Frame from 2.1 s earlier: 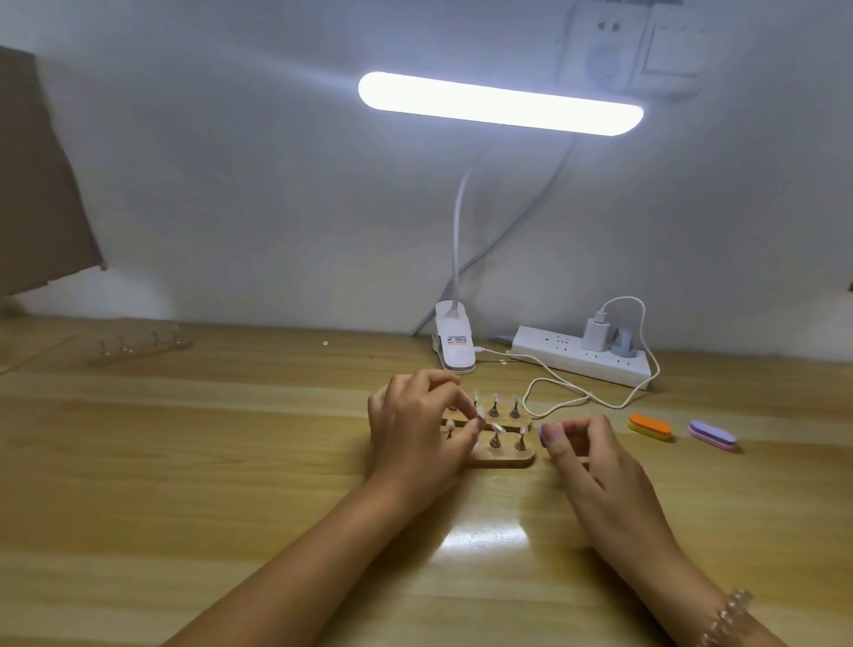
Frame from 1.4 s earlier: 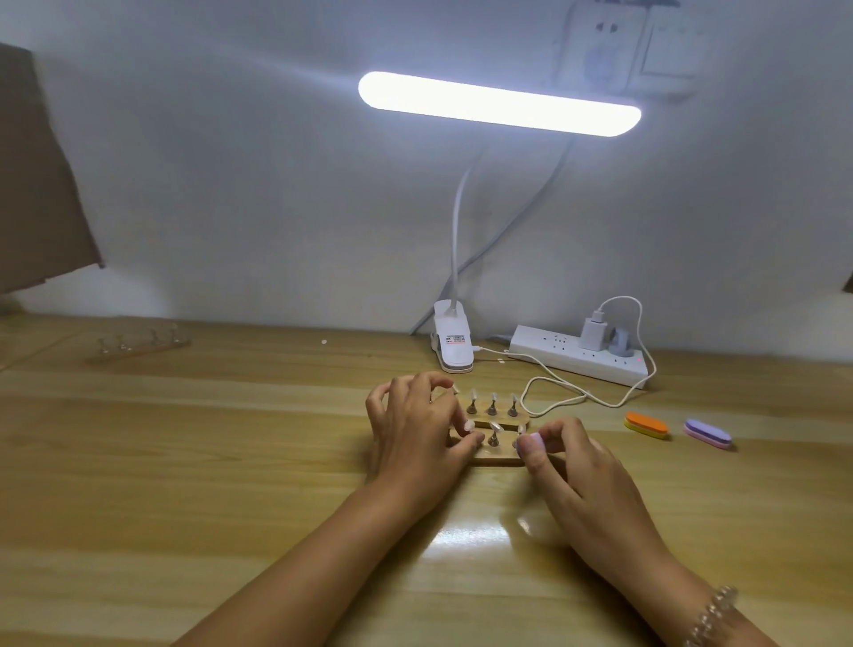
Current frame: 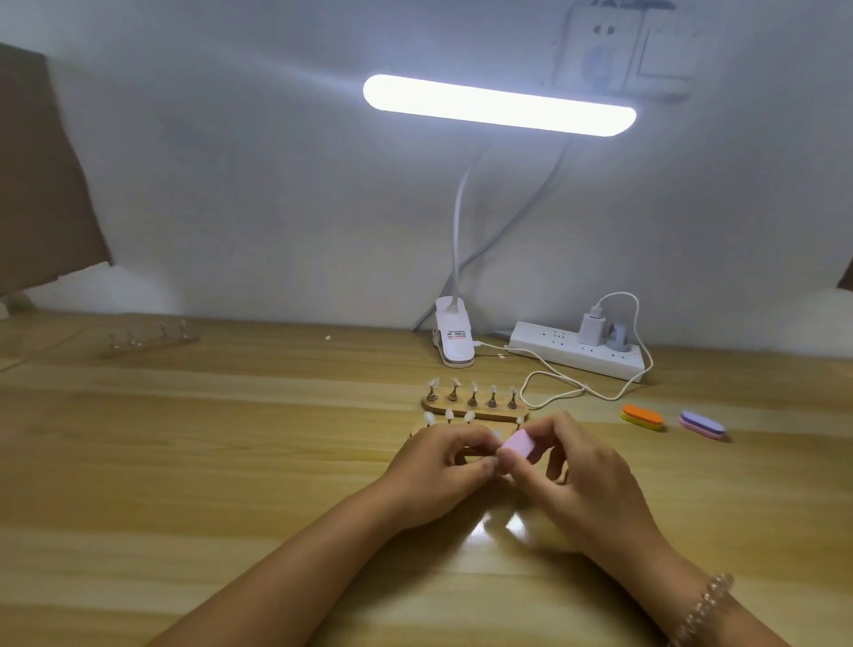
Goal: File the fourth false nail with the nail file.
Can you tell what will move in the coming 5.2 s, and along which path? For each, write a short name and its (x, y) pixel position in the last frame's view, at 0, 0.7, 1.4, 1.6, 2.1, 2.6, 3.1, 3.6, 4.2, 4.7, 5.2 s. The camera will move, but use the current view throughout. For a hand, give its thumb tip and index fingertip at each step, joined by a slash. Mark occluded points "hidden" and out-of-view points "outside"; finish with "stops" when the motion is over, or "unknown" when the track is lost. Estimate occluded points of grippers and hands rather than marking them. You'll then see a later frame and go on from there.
pink and purple nail buffer: (517, 446) (527, 433) (530, 432) (518, 440) (557, 417) (557, 417) (559, 411) (511, 464) (512, 448) (539, 426) (544, 426)
false nail on metal holder: (497, 450) (504, 443) (510, 448) (498, 450) (504, 408) (502, 412) (500, 417) stops
false nail on metal holder: (520, 423) (520, 423) (520, 423) (520, 423) (520, 423) (518, 424) (528, 442) hidden hidden (514, 441) (514, 442)
left hand: (503, 462)/(511, 460) (493, 445)/(508, 452) (506, 451)/(510, 458) (505, 452)/(515, 452) (505, 409)/(505, 406) (540, 426)/(523, 408) (524, 452)/(524, 449) (505, 467)/(511, 463) (505, 463)/(514, 462) (502, 456)/(522, 456) (507, 456)/(521, 452)
right hand: (503, 460)/(523, 447) (517, 450)/(527, 433) (515, 445)/(532, 432) (500, 459)/(522, 440) (557, 415)/(558, 416) (551, 411)/(557, 419) (561, 415)/(566, 411) (495, 476)/(527, 463) (501, 460)/(523, 443) (525, 437)/(544, 428) (532, 432)/(549, 427)

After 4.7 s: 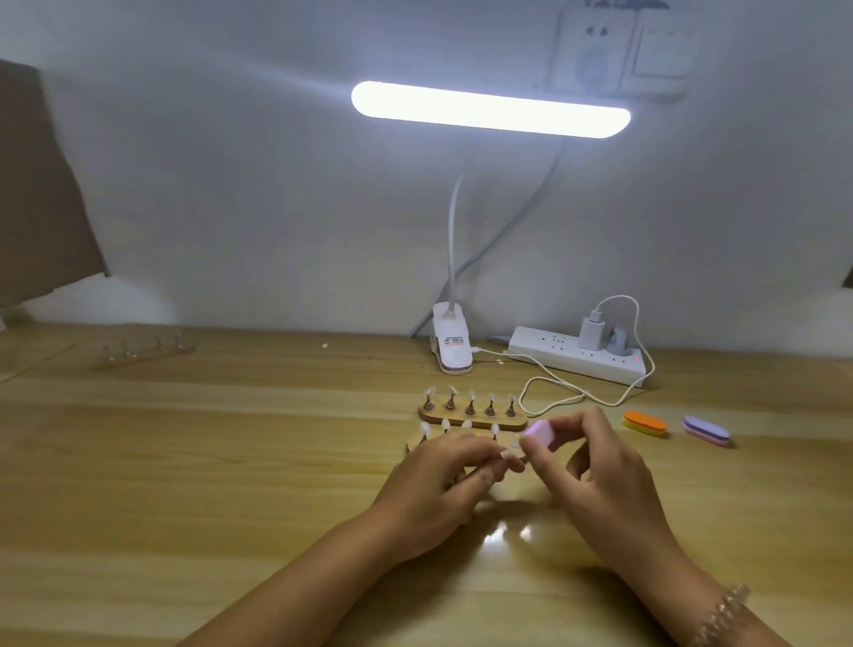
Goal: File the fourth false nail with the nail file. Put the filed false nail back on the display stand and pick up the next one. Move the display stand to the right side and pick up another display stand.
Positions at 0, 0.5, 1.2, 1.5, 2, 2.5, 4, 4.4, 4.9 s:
pink and purple nail buffer: (537, 435) (542, 435) (548, 457) (557, 445) stops
wooden nail display stand: (477, 438) (477, 438) (477, 438) (464, 450) (462, 456) (743, 399) outside outside hidden
false nail on metal holder: (509, 454) (510, 454) (511, 445) (517, 435) (511, 443) hidden hidden hidden hidden
left hand: (499, 468)/(519, 467) (504, 467)/(519, 463) (500, 463)/(491, 445) (424, 421)/(432, 407) (411, 411)/(403, 405) (530, 452)/(530, 418) (806, 464)/(798, 461) (681, 398)/(678, 369) (436, 410)/(419, 382)
right hand: (521, 448)/(541, 438) (529, 442)/(546, 436) (514, 459)/(521, 454) (519, 431)/(519, 429) (491, 456)/(504, 415) (774, 443)/(798, 440) (839, 398)/outside (739, 401)/(742, 399) (529, 439)/(544, 429)

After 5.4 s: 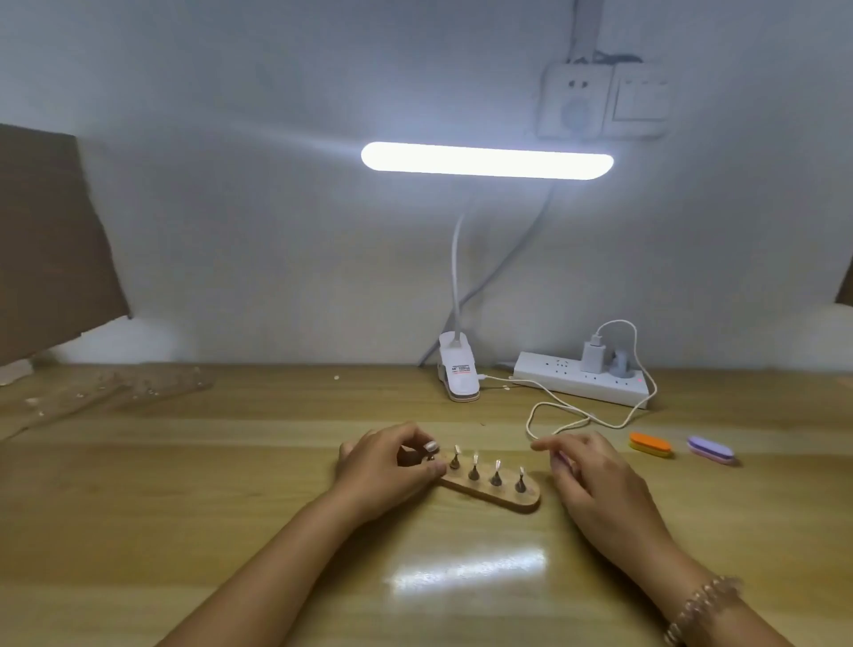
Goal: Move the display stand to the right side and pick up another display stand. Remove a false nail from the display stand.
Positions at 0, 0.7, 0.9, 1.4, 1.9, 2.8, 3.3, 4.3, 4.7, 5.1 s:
pink and purple nail buffer: (565, 462) (555, 485) (551, 484) (550, 484) (543, 471) (533, 480) (534, 481) (555, 487) (553, 495) (554, 478)
wooden nail display stand: (477, 483) (469, 489) (468, 494) (467, 496) (473, 505) (473, 505) (473, 505) (473, 505) (468, 503) (478, 469)
false nail on metal holder: (432, 450) (427, 457) (423, 467) (422, 471) hidden hidden hidden (422, 475) (420, 477) (428, 463)
left hand: (447, 457)/(433, 451) (436, 465)/(424, 463) (440, 470)/(419, 469) (457, 483)/(448, 478) (479, 493)/(462, 476) (479, 485)/(470, 476) (488, 481)/(466, 476) (456, 484)/(450, 479) (445, 497)/(429, 475) (432, 467)/(426, 468)
right hand: (553, 462)/(531, 451) (516, 497)/(529, 496) (516, 493)/(527, 491) (509, 489)/(521, 492) (492, 493)/(494, 461) (487, 496)/(500, 491) (491, 495)/(497, 490) (514, 492)/(519, 492) (501, 518)/(514, 482) (501, 479)/(517, 453)

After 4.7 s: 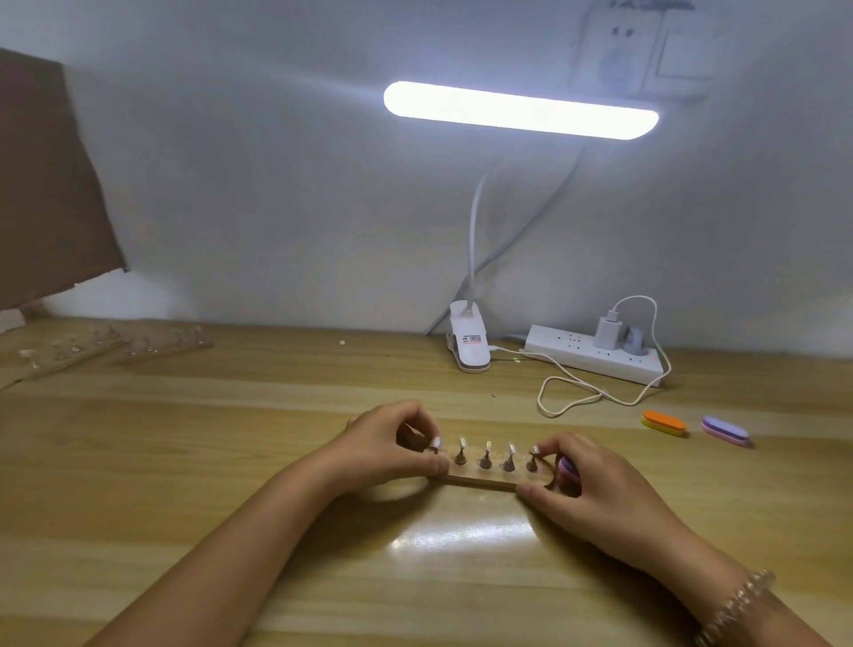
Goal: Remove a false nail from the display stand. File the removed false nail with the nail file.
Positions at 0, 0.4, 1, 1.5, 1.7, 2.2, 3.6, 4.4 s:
pink and purple nail buffer: (568, 468) (568, 452) (514, 444) (494, 458) (486, 466) (494, 454) (499, 442) (503, 440)
wooden nail display stand: (486, 474) (495, 441) (491, 429) stops
false nail on metal holder: (435, 446) (442, 432) (494, 454) (478, 444) hidden hidden (483, 446) (484, 444)
left hand: (460, 467)/(443, 444) (446, 436)/(440, 437) (490, 464)/(502, 457) (474, 452)/(489, 455) (472, 461)/(498, 463) (476, 458)/(493, 459) (475, 449)/(486, 458) (476, 444)/(484, 459)
right hand: (516, 489)/(529, 454) (516, 451)/(531, 425) (503, 448)/(500, 434) (484, 475)/(483, 426) (477, 489)/(478, 441) (484, 473)/(489, 432) (491, 454)/(489, 409) (489, 458)/(498, 420)

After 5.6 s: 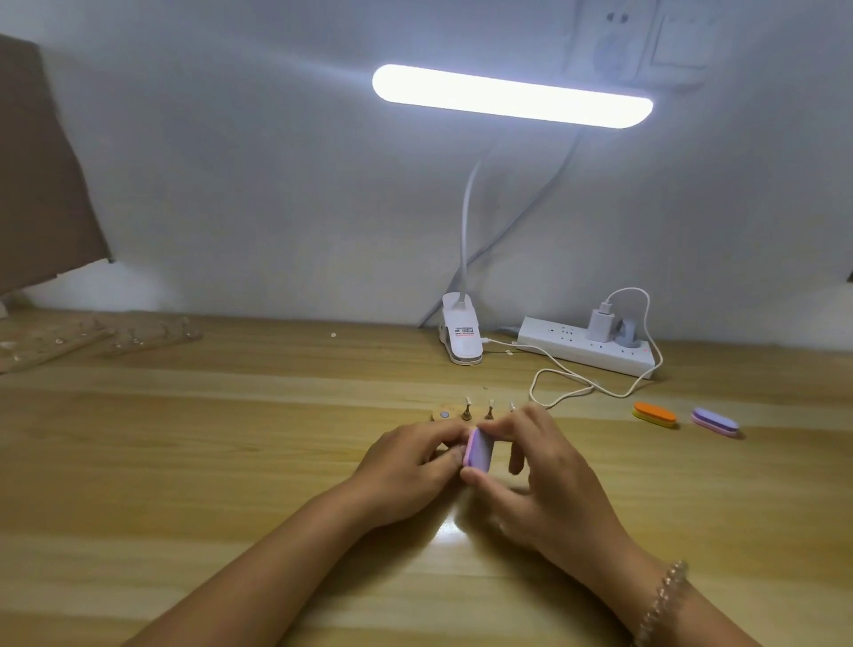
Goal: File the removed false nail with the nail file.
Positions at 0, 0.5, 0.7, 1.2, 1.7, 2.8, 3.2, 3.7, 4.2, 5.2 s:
pink and purple nail buffer: (478, 450) (486, 441) (492, 435) (469, 450) (477, 448) (486, 452) (483, 448) (493, 434) (492, 435) (508, 423)
right hand: (464, 473)/(481, 439) (470, 461)/(490, 435) (473, 454)/(494, 430) (460, 487)/(481, 458) (459, 481)/(484, 432) (466, 472)/(500, 441) (469, 482)/(481, 431) (486, 463)/(489, 416) (481, 464)/(485, 414) (495, 447)/(505, 405)

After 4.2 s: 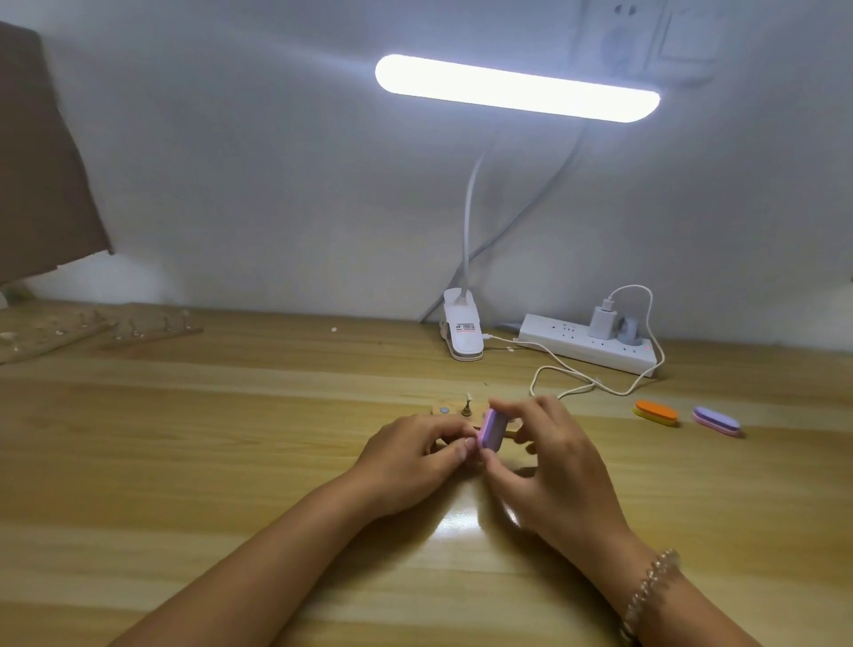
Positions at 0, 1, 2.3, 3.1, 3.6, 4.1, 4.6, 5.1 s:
pink and purple nail buffer: (492, 431) (508, 420) (487, 436) (486, 435) (481, 437) (482, 448) (521, 421) (482, 449)
right hand: (480, 460)/(485, 410) (495, 443)/(505, 401) (478, 458)/(498, 430) (476, 460)/(497, 429) (472, 463)/(491, 429) (468, 465)/(492, 440) (506, 442)/(525, 412) (472, 476)/(484, 444)

